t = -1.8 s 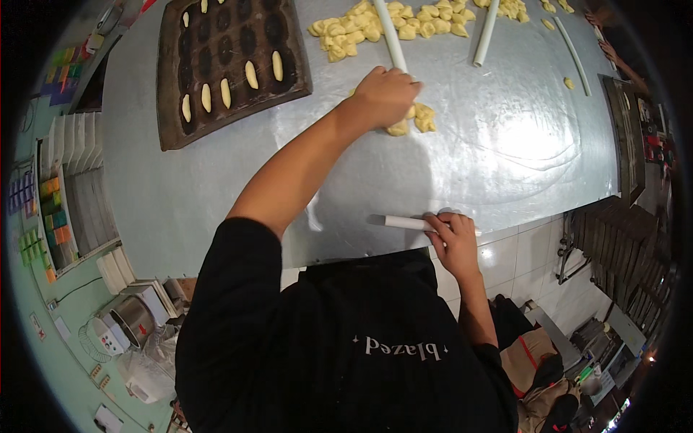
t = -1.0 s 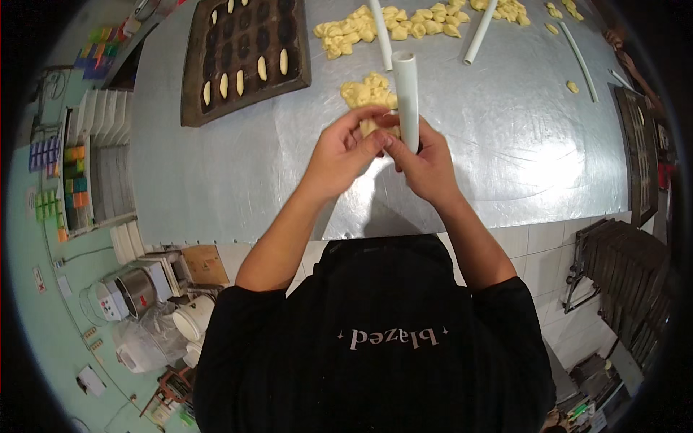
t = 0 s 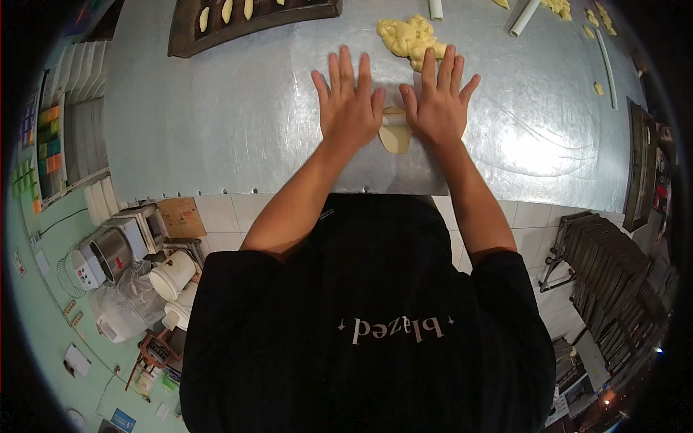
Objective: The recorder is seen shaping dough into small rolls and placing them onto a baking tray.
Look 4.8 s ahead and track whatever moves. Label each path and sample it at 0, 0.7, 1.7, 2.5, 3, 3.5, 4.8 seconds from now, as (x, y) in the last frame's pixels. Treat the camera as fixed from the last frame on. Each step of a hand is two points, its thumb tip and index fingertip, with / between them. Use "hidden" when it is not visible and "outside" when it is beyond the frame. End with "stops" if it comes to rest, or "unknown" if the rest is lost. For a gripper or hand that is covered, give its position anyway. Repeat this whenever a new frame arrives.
white plastic rolling pin: (394, 115) (462, 100) (462, 100) (462, 100) (462, 100) (462, 100) (347, 162)
yellow dough piece: (394, 132) (394, 132) hidden (333, 76) outside outside outside
left hand: (382, 98)/(366, 63) (384, 125)/(386, 110) (436, 128)/(403, 86) (216, 99)/(193, 89) (225, 102)/(201, 89) (220, 100)/(199, 87) (342, 168)/(344, 146)
right hand: (396, 97)/(419, 62) (402, 126)/(398, 110) (441, 213)/(435, 201) (338, 81)/(348, 70) outside outside (377, 176)/(375, 153)

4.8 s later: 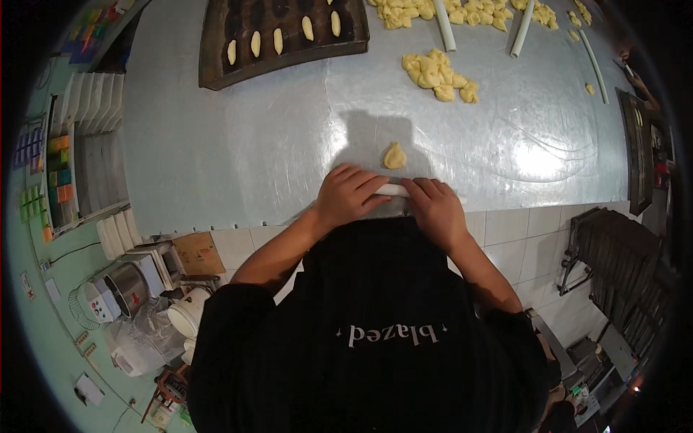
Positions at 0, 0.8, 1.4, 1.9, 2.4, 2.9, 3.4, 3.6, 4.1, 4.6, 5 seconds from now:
white plastic rolling pin: (392, 189) (447, 144) (464, 122) (464, 122) (464, 122) (464, 122) (464, 122) (464, 122) (464, 122) (464, 122) (448, 170)
yellow dough piece: (395, 157) (395, 157) (391, 154) (391, 154) (391, 155) (391, 155) outside outside outside outside outside
left hand: (380, 196)/(382, 175) (383, 184)/(380, 153) (394, 161)/(395, 127) (351, 198)/(346, 161) unknown
right hand: (412, 202)/(410, 180) (443, 174)/(443, 150) (394, 152)/(406, 125) (365, 151)/(391, 115) (370, 177)/(393, 138) (405, 164)/(400, 146) (322, 6)/outside (328, 8)/(334, 2) outside (336, 18)/outside (456, 184)/(461, 168)

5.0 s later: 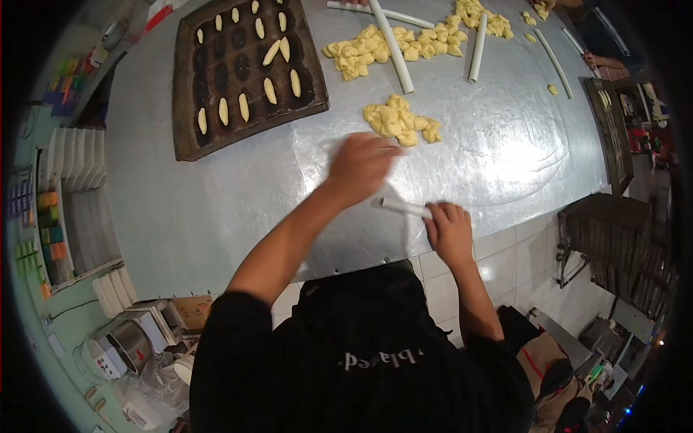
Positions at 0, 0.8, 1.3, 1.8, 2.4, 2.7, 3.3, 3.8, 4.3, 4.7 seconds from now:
white plastic rolling pin: (420, 211) (472, 144) (379, 220) (361, 187) (419, 166) stops
yellow dough piece: hidden (319, 154) (343, 181) (363, 203) (365, 202) (359, 205) (360, 211) (361, 215) (264, 106) (265, 63)
left hand: (385, 166)/(394, 158) (319, 148)/(325, 137) (372, 228)/(364, 199) (351, 159)/(332, 130) (358, 190)/(359, 179) (364, 216)/(360, 185) (327, 261)/(325, 232) (274, 239)/(262, 214) (213, 205)/(197, 192) (218, 211)/(200, 198)
right hand: (431, 219)/(434, 203) (442, 165)/(446, 149) (405, 222)/(399, 206) (362, 160)/(383, 122) (377, 189)/(375, 173) (371, 205)/(369, 186) (340, 210)/(366, 173) (349, 185)/(355, 166) (275, 114)/(280, 97) (267, 71)/(276, 61)

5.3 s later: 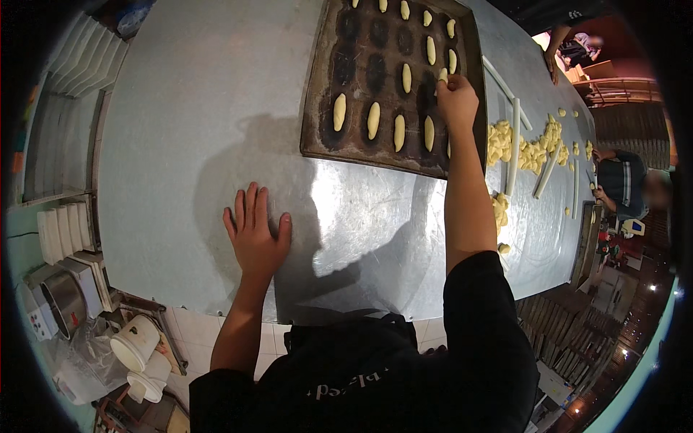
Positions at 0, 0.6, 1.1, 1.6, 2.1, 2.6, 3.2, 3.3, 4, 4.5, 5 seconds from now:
white plastic rolling pin: (499, 259) (499, 259) (499, 259) (499, 259) (499, 259) (499, 259) (499, 259) (499, 259) (499, 259) (486, 269) (470, 335)
yellow dough piece: (443, 78) (431, 88) (431, 88) (436, 81) (429, 81) (429, 81) (436, 75) (435, 80) hidden hidden hidden
right hand: (438, 84)/(446, 80) (454, 89)/(461, 91) (440, 87)/(453, 84) (429, 84)/(440, 84) (448, 95)/(459, 95) (453, 94)/(460, 86) (430, 82)/(441, 76) (430, 85)/(441, 79) (407, 75)/(413, 70) (464, 263)/(476, 252) (475, 323)/(462, 315)

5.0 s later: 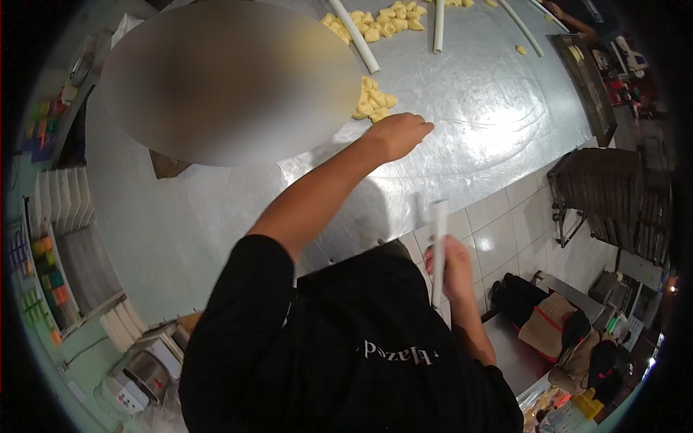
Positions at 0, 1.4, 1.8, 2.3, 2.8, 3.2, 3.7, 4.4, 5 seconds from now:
white plastic rolling pin: (439, 254) (433, 135) (440, 134) stops
yellow dough piece: hidden hidden hidden hidden hidden (232, 54) (232, 54) (254, 46) hidden
yellow dough piece: hidden (386, 182) (381, 184) (383, 202) (392, 189) (395, 193) (211, 67) (207, 74) (207, 74)
left hand: (415, 140)/(428, 133) (375, 188)/(373, 171) (380, 188)/(378, 162) (370, 249)/(368, 213) (278, 237)/(265, 211) (180, 234)/(163, 226) (174, 221)/(158, 220) stops
right hand: (449, 237)/(430, 233) (429, 162)/(422, 146) (389, 180)/(390, 164) (371, 205)/(390, 167) (391, 127)/(413, 103) (393, 197)/(388, 184) (205, 72)/(209, 62) (253, 44)/(265, 29) (235, 62)/(243, 49)

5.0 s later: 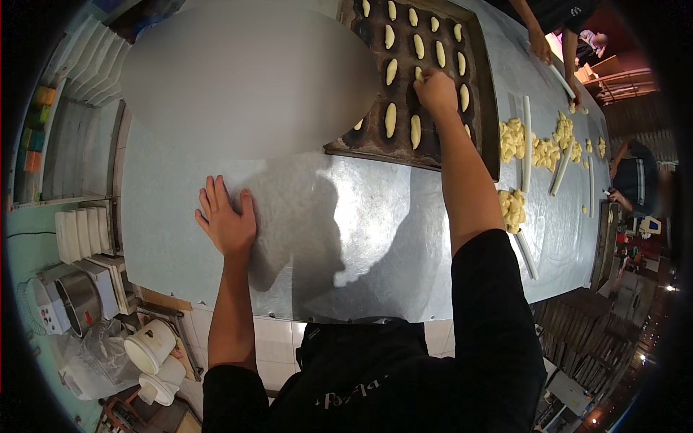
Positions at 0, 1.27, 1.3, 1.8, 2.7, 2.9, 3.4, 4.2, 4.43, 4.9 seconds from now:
white plastic rolling pin: (526, 253) (523, 291) (526, 287) (519, 274) (484, 265) (474, 295) (502, 268) (525, 263) stops
yellow dough piece: hidden hidden hidden (472, 283) (459, 273) (459, 268) (464, 270) (461, 263) (450, 283) hidden
left hand: (244, 195)/(218, 178) (514, 233)/(516, 228) (517, 234)/(518, 230) (475, 269)/(480, 265) (456, 250)/(463, 224) (440, 307)/(451, 287) (463, 259)/(468, 247) (453, 288)/(468, 247) (435, 321)/(444, 284) (469, 302)/(465, 267)
right hand: (414, 82)/(423, 74) (514, 296)/(510, 289) (516, 292)/(511, 283) (495, 278)/(488, 266) (462, 249)/(488, 222) (457, 304)/(465, 283) (485, 263)/(494, 250) (454, 267)/(477, 243) (440, 307)/(460, 277) (475, 306)/(482, 289)

